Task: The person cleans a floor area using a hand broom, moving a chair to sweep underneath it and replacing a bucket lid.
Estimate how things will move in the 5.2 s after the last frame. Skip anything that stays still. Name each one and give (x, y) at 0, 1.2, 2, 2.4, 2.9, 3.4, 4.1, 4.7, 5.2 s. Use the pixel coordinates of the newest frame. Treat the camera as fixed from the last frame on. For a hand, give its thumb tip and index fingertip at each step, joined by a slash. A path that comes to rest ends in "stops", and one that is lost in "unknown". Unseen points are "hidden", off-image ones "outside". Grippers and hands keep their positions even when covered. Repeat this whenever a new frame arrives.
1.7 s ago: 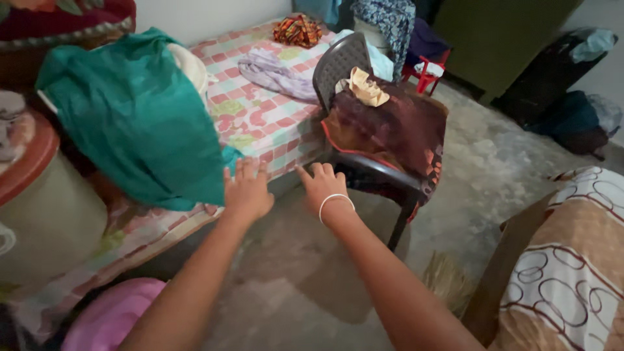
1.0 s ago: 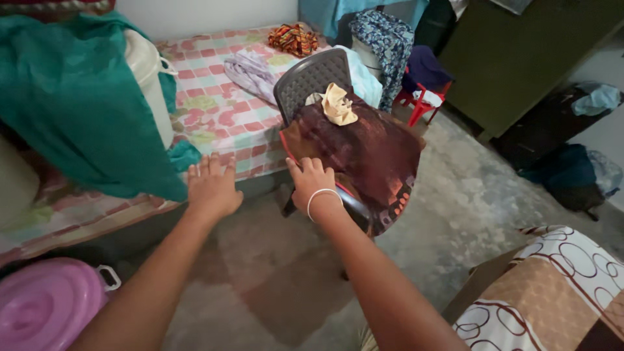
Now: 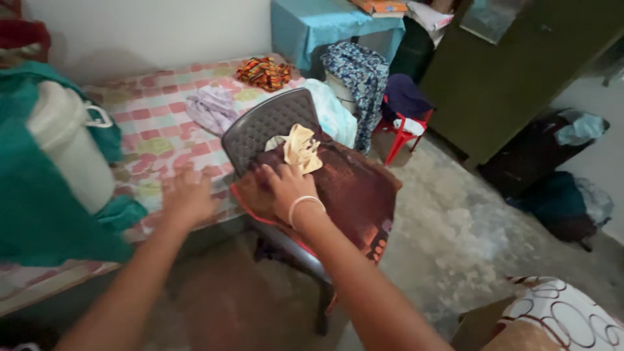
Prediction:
dark plastic chair with maroon cover: (317, 195) (317, 195) (317, 195) (317, 195) (317, 195) (317, 195) (317, 195) (299, 203) (273, 240)
left hand: (217, 203)/(207, 167) (276, 138)/(264, 106) (307, 139)/(291, 111) (313, 149)/(294, 123) (320, 175)/(297, 154) (342, 212)/(320, 192) (292, 258)/(280, 246) (286, 278)/(275, 261) (289, 336)/(265, 328)
right hand: (279, 195)/(266, 164) (329, 133)/(316, 106) (352, 121)/(338, 98) (356, 128)/(342, 106) (369, 134)/(358, 121) (373, 167)/(362, 148) (369, 201)/(358, 171) (364, 199)/(350, 170) (323, 204)/(306, 180)

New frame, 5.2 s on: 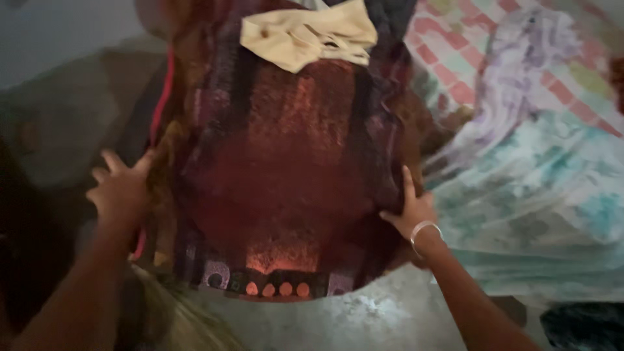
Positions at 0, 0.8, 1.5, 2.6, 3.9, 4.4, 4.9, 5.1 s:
dark plastic chair with maroon cover: (288, 146) (212, 117) (198, 99) (118, 76) (85, 58) (1, 7) stops
left hand: (147, 190)/(150, 152) (90, 216)/(81, 180) (105, 231)/(84, 185) (40, 214)/(18, 183) (30, 174)/(5, 153) (34, 177)/outside (55, 244)/outside (31, 305)/outside
right hand: (382, 217)/(411, 167) (318, 112)/(316, 66) (302, 108)/(299, 72) (236, 84)/(223, 43) (211, 75)/(199, 28) (124, 57)/(54, 1) (87, 67)/outside (69, 88)/outside

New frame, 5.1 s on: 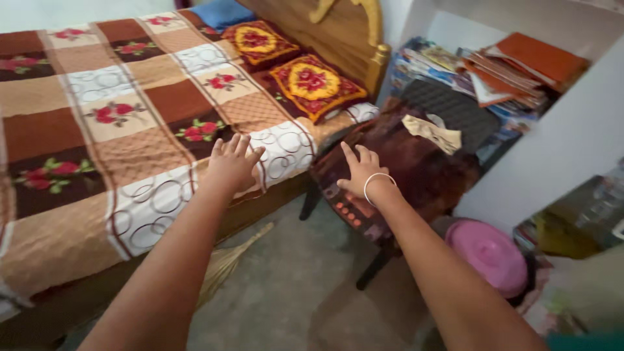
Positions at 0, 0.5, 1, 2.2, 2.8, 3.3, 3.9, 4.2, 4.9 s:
left hand: (252, 180)/(261, 147) (156, 166)/(159, 125) (151, 161)/(134, 123) (105, 185)/(75, 155) (142, 223)/(112, 201) (187, 270)/(168, 254) (235, 281)/(229, 265) (231, 286)/(221, 272) (221, 291)/(205, 284)
right hand: (339, 186)/(344, 142) (250, 167)/(245, 122) (242, 145)/(226, 104) (167, 165)/(144, 142) (171, 222)/(141, 206) (205, 261)/(183, 252) (254, 252)/(240, 249) (257, 256)/(244, 246) (242, 253)/(235, 242)

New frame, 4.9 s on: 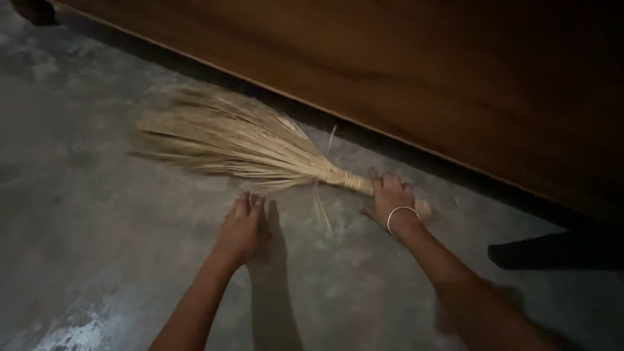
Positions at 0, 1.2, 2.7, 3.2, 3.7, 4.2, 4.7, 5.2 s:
straw hand broom: (278, 156) outside (173, 250) (181, 301) (153, 222) (101, 180) (171, 152) (79, 124)
left hand: (269, 234)/(261, 196) (316, 233)/(319, 207) (199, 240)/(212, 238) (225, 281)/(229, 270) (203, 228)/(207, 222) (163, 179)/(167, 175) (199, 204)/(206, 189) (87, 169)/(111, 173)
right hand: (363, 213)/(371, 183) (416, 275)/(436, 250) (185, 294)/(196, 271) (191, 330)/(214, 288) (169, 275)/(186, 242) (131, 243)/(140, 206) (203, 206)/(218, 192) (89, 179)/(92, 159)

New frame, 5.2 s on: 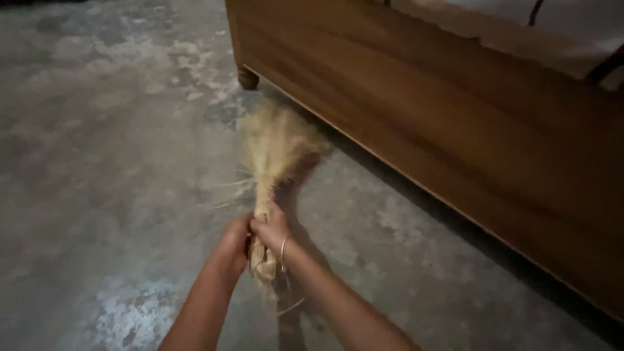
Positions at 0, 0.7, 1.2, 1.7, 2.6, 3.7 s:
straw hand broom: (267, 180) (333, 186) (256, 149) (243, 174) (262, 215) (219, 274)
left hand: (255, 212)/(266, 218) (330, 221)/(328, 205) (257, 180)/(262, 178) (262, 193)/(269, 196) (259, 259)/(264, 254) (248, 299)/(247, 284)
right hand: (253, 221)/(259, 204) (321, 222)/(322, 214) (251, 190)/(248, 180) (260, 231)/(258, 202) (232, 305)/(246, 277) outside/(228, 336)

